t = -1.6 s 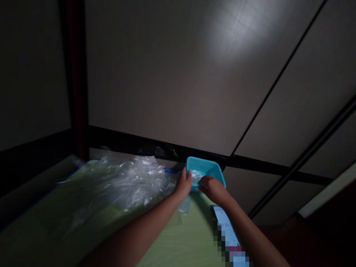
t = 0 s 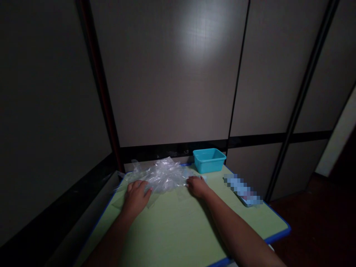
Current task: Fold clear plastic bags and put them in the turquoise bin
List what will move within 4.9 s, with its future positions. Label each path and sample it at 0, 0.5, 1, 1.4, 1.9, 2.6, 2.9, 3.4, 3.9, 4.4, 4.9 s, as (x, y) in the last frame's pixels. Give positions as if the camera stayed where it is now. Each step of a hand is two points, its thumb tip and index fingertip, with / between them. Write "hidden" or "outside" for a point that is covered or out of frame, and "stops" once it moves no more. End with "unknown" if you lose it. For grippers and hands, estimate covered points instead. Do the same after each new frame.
clear plastic bag: hidden (170, 183) (172, 194) (171, 198) (172, 198) (173, 189) (172, 193) (172, 201) (168, 193) (168, 204) (172, 188)
left hand: (150, 188)/(149, 184) (155, 190)/(156, 186) (166, 193)/(166, 183) (165, 193)/(166, 189) (170, 196)/(171, 194) (168, 192)/(165, 201) (166, 191)/(163, 182) (174, 196)/(170, 196) (159, 182)/(156, 186) (168, 189)/(164, 194) (163, 187)/(158, 193)
right hand: (188, 186)/(187, 184) (191, 179)/(188, 179) (179, 181)/(175, 187) (178, 206)/(178, 192) (177, 197)/(178, 196) (179, 187)/(179, 179) (175, 193)/(180, 194) (175, 192)/(178, 195) (178, 185)/(183, 187) (172, 194)/(173, 196) (186, 175)/(188, 178)

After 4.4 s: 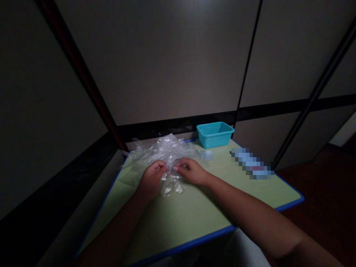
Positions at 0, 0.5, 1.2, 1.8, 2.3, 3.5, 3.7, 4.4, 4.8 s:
clear plastic bag: (171, 179) (174, 164) (171, 172) (172, 178) (180, 178) (187, 181) stops
left hand: (169, 166)/(166, 170) (163, 163)/(159, 169) (163, 170)/(161, 171) (163, 170)/(160, 172) (170, 174)/(168, 165) (183, 198)/(185, 173) (183, 198)/(185, 175) (183, 199)/(187, 178) (183, 199)/(185, 176)
right hand: (173, 170)/(176, 171) (187, 150)/(191, 154) (182, 163)/(182, 160) (184, 166)/(189, 169) (187, 172)/(189, 165) (190, 178)/(196, 173) (193, 177)/(196, 173) (195, 173)/(199, 170) (197, 176)/(198, 171)

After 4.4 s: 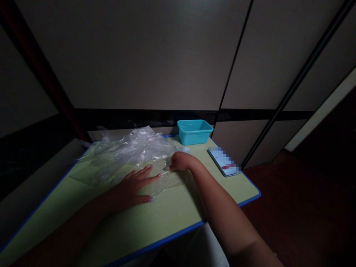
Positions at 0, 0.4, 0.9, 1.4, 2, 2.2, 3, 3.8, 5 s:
clear plastic bag: (158, 180) (158, 180) (160, 183) (154, 187) (153, 189) (155, 189) (160, 187) (161, 184) (158, 186)
left hand: (151, 199)/(159, 177) (151, 200)/(157, 174) (156, 202)/(163, 174) (145, 176)/(141, 175) (138, 164)/(140, 170) (138, 163)/(142, 169) (154, 185)/(161, 175) (157, 200)/(167, 184) (144, 177)/(139, 175)
right hand: (168, 171)/(173, 168) (171, 174)/(173, 169) (166, 163)/(169, 161) (167, 161)/(165, 161) (152, 180)/(148, 174) (158, 185)/(156, 178) (168, 165)/(174, 162) (176, 160)/(179, 155) (175, 165)/(179, 159)

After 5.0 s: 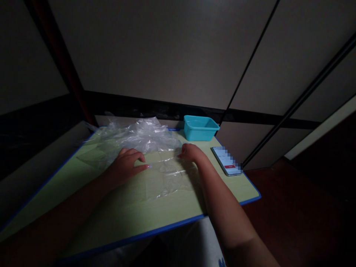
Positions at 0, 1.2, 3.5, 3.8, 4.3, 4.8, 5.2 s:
right hand: (178, 158)/(182, 153) (165, 163)/(166, 159) (166, 146)/(170, 158) (165, 146)/(169, 162) (177, 142)/(184, 154) (168, 159)/(171, 157) (165, 164)/(167, 160)

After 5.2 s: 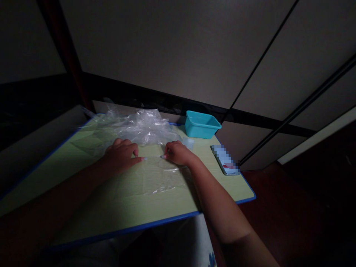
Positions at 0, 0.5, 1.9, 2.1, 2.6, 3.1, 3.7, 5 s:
clear plastic bag: (156, 174) (156, 175) (152, 160) (153, 161) (152, 162) (153, 166) (153, 171) (152, 172)
left hand: (142, 159)/(135, 157) (143, 160)/(135, 158) (142, 150)/(139, 152) (141, 150)/(138, 152) (141, 150)/(137, 152) (142, 158)/(137, 160) (142, 168)/(136, 169) (140, 191)/(139, 167)
right hand: (163, 158)/(166, 154) (164, 160)/(167, 156) (168, 152)/(169, 148) (168, 150)/(170, 145) (169, 152)/(167, 148) (165, 148)/(172, 155) (159, 163)/(161, 156) (154, 175)/(152, 176)

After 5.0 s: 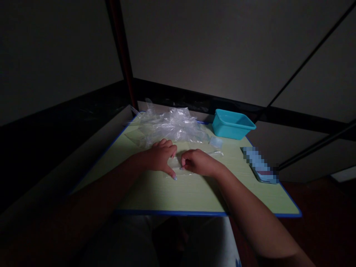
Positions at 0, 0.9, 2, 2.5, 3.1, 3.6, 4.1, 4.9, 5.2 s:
clear plastic bag: (184, 165) (185, 165) (192, 163) (194, 165) stops
left hand: (173, 180)/(172, 158) (176, 169)/(172, 160) (214, 227)/(210, 187) (196, 203)/(209, 186) (199, 209)/(207, 191) (199, 210)/(206, 193) (203, 210)/(207, 191) (202, 211)/(206, 191) (205, 213)/(206, 193)
right hand: (185, 167)/(184, 169) (190, 159)/(187, 153) (192, 155)/(193, 151) (208, 173)/(199, 171) (207, 182)/(193, 170) (204, 182)/(194, 174) (203, 189)/(194, 176) (204, 188)/(194, 174) (204, 189)/(196, 177)

